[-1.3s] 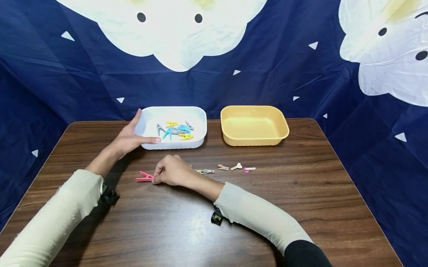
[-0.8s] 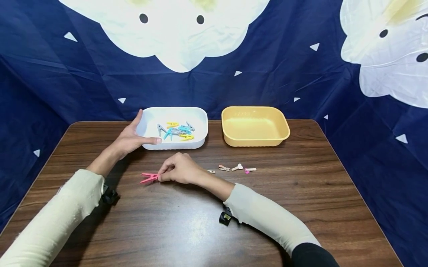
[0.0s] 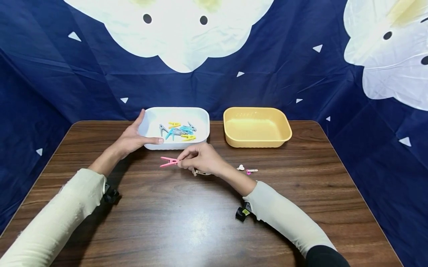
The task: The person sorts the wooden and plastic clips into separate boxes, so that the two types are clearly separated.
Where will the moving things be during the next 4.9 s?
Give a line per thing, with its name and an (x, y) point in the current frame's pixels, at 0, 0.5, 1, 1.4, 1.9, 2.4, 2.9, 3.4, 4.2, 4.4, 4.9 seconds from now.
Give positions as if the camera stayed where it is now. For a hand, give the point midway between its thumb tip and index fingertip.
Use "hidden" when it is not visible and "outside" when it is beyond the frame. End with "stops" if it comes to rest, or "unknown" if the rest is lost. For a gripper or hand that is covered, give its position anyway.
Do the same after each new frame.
pink plastic clothespin: (170, 162) (179, 144) (182, 127) (177, 117) (183, 124) stops
right hand: (171, 164) (181, 147) (184, 131) (179, 121) (178, 117) (181, 121) (188, 120) (210, 113) (248, 116) (256, 116) (274, 117)

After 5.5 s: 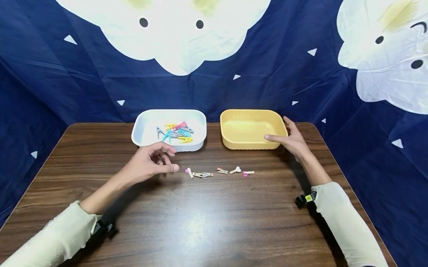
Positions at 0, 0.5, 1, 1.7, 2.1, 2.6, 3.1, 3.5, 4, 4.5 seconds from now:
wooden clip with pink heart: (189, 173) (189, 173) (189, 173) (190, 173) (190, 173) (191, 170) (191, 169) (199, 167) (207, 166) (216, 161)
left hand: (170, 161) (178, 169) (184, 170) (184, 172) (183, 173) (182, 172) (182, 171) (190, 170) (199, 168) (206, 162)

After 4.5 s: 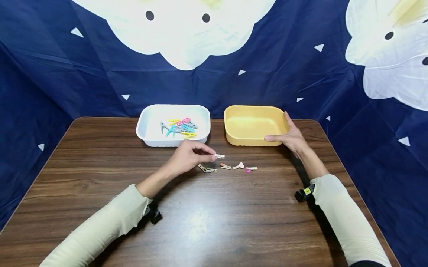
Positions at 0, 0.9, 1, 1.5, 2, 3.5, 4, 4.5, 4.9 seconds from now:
wooden clip with pink heart: (219, 156) (229, 144) (230, 142) (232, 134) (234, 129) (256, 119) (263, 119) (261, 125) (260, 130)
left hand: (210, 157) (221, 145) (221, 144) (224, 134) (227, 129) (249, 120) (255, 120) (258, 121) (259, 123)

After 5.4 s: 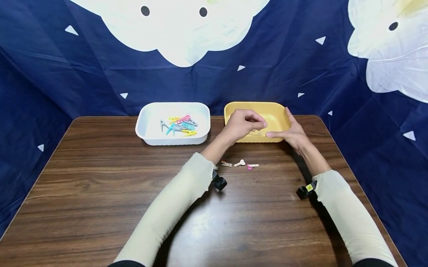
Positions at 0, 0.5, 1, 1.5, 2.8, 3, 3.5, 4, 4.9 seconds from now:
left hand: (261, 124) (258, 127) (250, 134) (241, 138) (210, 160) (206, 163) (196, 166) stops

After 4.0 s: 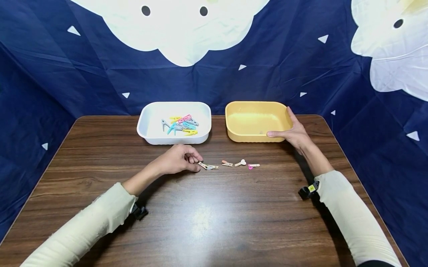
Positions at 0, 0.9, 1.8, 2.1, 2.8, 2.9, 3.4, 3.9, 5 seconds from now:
wooden clip with yellow heart: (203, 165) (206, 164) (217, 154) (221, 150) (232, 146) (233, 145) (239, 138) (245, 129) (255, 120)
left hand: (195, 167) (195, 166) (207, 156) (211, 153) (222, 149) (223, 148) (230, 141) (237, 132) (247, 123)

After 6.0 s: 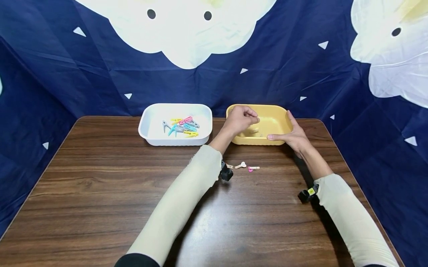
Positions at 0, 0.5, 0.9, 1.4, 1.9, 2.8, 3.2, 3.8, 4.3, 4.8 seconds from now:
left hand: (253, 119) (255, 122) (257, 126) (254, 131) (251, 137) (235, 154) (225, 157) (213, 162) (207, 167) (205, 170)

